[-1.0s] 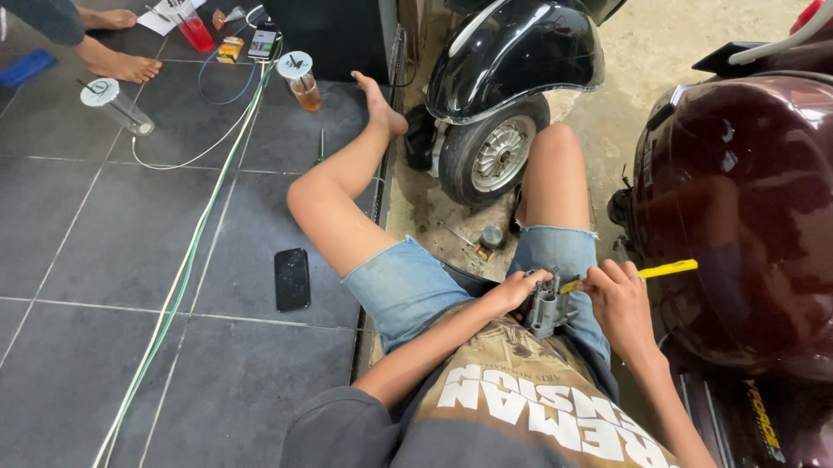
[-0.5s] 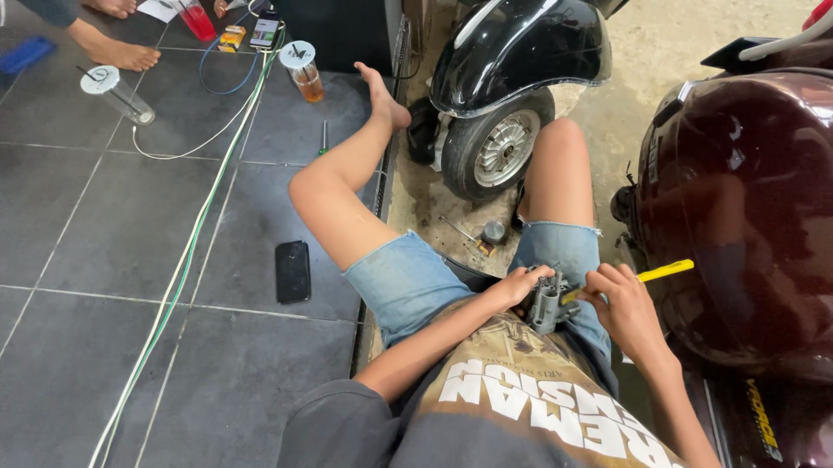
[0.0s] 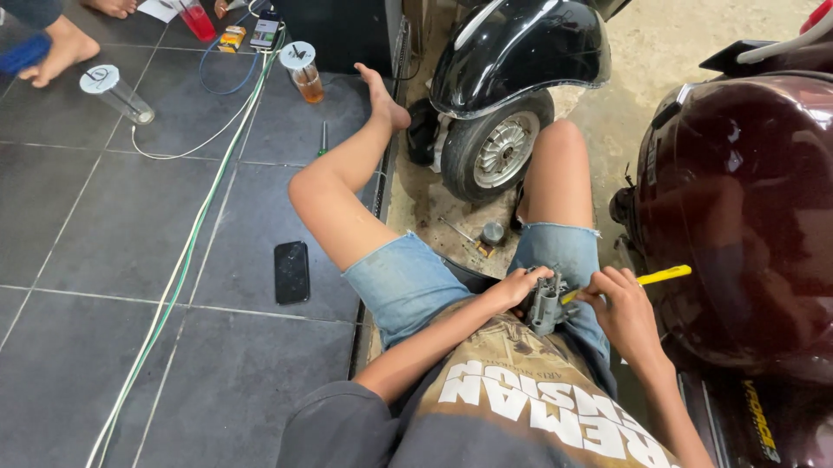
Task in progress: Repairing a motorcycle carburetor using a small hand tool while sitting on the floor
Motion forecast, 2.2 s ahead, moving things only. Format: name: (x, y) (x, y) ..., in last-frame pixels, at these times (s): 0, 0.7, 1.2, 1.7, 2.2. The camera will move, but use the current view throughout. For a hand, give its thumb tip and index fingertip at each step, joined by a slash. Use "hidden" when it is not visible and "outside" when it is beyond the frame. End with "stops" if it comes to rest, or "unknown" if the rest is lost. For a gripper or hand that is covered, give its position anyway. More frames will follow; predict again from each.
yellow utility knife: (627, 283) (626, 291) (624, 295) (613, 306) (626, 291)
right hand: (577, 300)/(591, 300) (578, 304)/(594, 305) (578, 312)/(595, 311) (570, 322)/(585, 318) (579, 303)/(594, 305)

